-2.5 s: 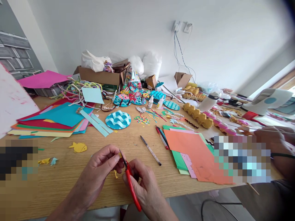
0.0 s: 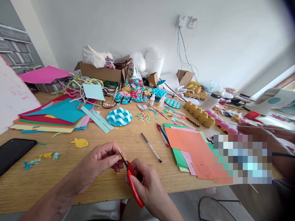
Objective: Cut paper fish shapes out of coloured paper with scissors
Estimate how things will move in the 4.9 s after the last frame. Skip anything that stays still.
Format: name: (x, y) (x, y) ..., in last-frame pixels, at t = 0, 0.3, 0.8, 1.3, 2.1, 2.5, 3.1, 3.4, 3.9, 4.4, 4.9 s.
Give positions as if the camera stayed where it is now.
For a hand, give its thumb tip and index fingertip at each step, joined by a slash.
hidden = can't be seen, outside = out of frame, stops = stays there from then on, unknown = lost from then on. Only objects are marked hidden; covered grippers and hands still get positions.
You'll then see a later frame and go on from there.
red-handled scissors: (130, 174) (140, 161) (130, 150) (136, 148) (138, 148) (135, 149) (137, 149) (137, 149) (135, 168) (134, 170) (133, 171)
tiny yellow paper piece: (120, 157) (120, 158) (122, 155) (125, 152) (127, 152) (125, 151) (127, 151) (127, 150) (123, 149) stops
left hand: (122, 156)/(124, 161) (122, 157)/(119, 162) (123, 159)/(122, 164) (128, 153)/(124, 161) (126, 153)/(125, 160) (124, 152)/(123, 158) (127, 152)/(125, 158) (128, 152)/(125, 158) (124, 149)/(123, 153) (126, 150)/(124, 151) (126, 151)/(125, 151)
right hand: (126, 174)/(132, 181) (127, 166)/(135, 164) (123, 158)/(128, 153) (124, 154)/(132, 147) (125, 152)/(133, 147) (124, 154)/(132, 150) (125, 152)/(133, 149) (124, 152)/(133, 149) (130, 166)/(135, 171) stops

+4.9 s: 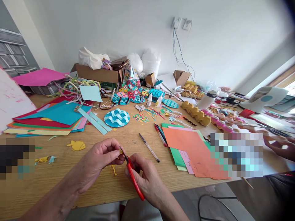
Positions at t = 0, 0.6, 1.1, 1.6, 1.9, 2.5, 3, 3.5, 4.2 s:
red-handled scissors: (131, 172) (130, 173) (135, 168) (130, 151) (130, 152) (131, 153) (130, 154) (135, 152) (134, 153)
left hand: (123, 152)/(122, 152) (122, 153)/(122, 154) (119, 152)/(117, 156) (116, 155)/(122, 158) (114, 160)/(124, 162) (109, 167)/(125, 167) (121, 156)/(122, 162) (123, 154)/(120, 162) (122, 153)/(120, 161)
right hand: (125, 167)/(131, 173) (127, 169)/(132, 175) (129, 165)/(133, 168) (124, 154)/(125, 154) (122, 157)/(126, 153) (122, 162)/(127, 154) (125, 159)/(129, 155) (122, 157)/(131, 152) (125, 157)/(131, 154)

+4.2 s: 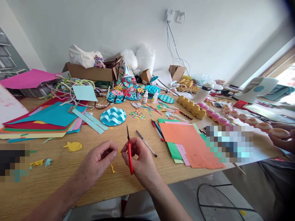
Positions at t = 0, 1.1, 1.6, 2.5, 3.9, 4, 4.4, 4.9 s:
red-handled scissors: (130, 149) (125, 168) (122, 167) (122, 168) (135, 164) (136, 164) (136, 162) hidden
tiny yellow paper piece: (118, 152) (117, 145) (117, 145) (116, 147) hidden hidden hidden hidden
left hand: (118, 151)/(116, 159) (118, 145)/(117, 149) (119, 145)/(115, 145) (119, 147)/(116, 148) (119, 137)/(117, 141) (127, 131)/(124, 134) (143, 118)/(143, 117) (139, 118)/(138, 116)
right hand: (121, 154)/(127, 151) (123, 163)/(124, 166) (122, 165)/(124, 167) (122, 165)/(124, 168) (131, 159)/(137, 167) (132, 159)/(138, 167) (133, 165)/(137, 169) unknown

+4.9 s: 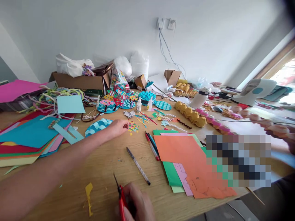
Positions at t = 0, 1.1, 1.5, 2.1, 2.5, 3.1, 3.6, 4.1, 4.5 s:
red-handled scissors: hidden (122, 202) (101, 190) (101, 189) (102, 189) (111, 197) outside outside outside
thin yellow paper strip: (89, 195) (93, 190) (87, 192) (85, 194) (87, 192) (75, 179) (79, 187) (80, 192) (81, 191)
left hand: (130, 131)/(130, 128) (79, 188)/(79, 193) (81, 195)/(82, 194) (84, 200)/(80, 197) (84, 193)/(84, 182) (66, 188)/(62, 194) (68, 199)/(68, 195) (69, 209)/(73, 201) (72, 206)/(76, 201)

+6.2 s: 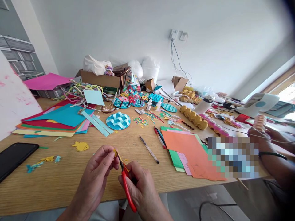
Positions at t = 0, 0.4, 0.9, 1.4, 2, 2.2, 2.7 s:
left hand: (118, 152)/(117, 154) (120, 155)/(120, 160) (120, 159)/(121, 165) (120, 158)/(120, 166) (117, 158)/(118, 164) (117, 156)/(118, 162) (116, 155)/(114, 161)

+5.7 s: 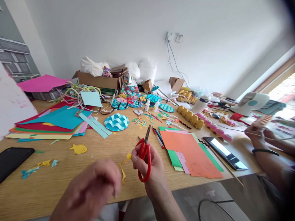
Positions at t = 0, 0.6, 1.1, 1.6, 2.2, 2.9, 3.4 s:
red-handled scissors: (145, 152) (136, 154) (127, 176) (124, 176) (124, 176) (124, 179) (124, 179)
thin yellow paper strip: (126, 161) (123, 164) (118, 154) (118, 153) (117, 153) (115, 156) (114, 155)
left hand: (101, 182)/(105, 189) (122, 158)/(123, 169) (115, 152)/(117, 158) (118, 153)/(120, 157) (117, 154)/(118, 158) (113, 153)/(115, 158) (114, 155)/(116, 159)
right hand: (131, 156)/(136, 152) (124, 158)/(130, 155) (123, 174)/(128, 179) (121, 174)/(124, 178) (121, 174)/(126, 181) (120, 177)/(129, 185) (120, 177)/(128, 185)

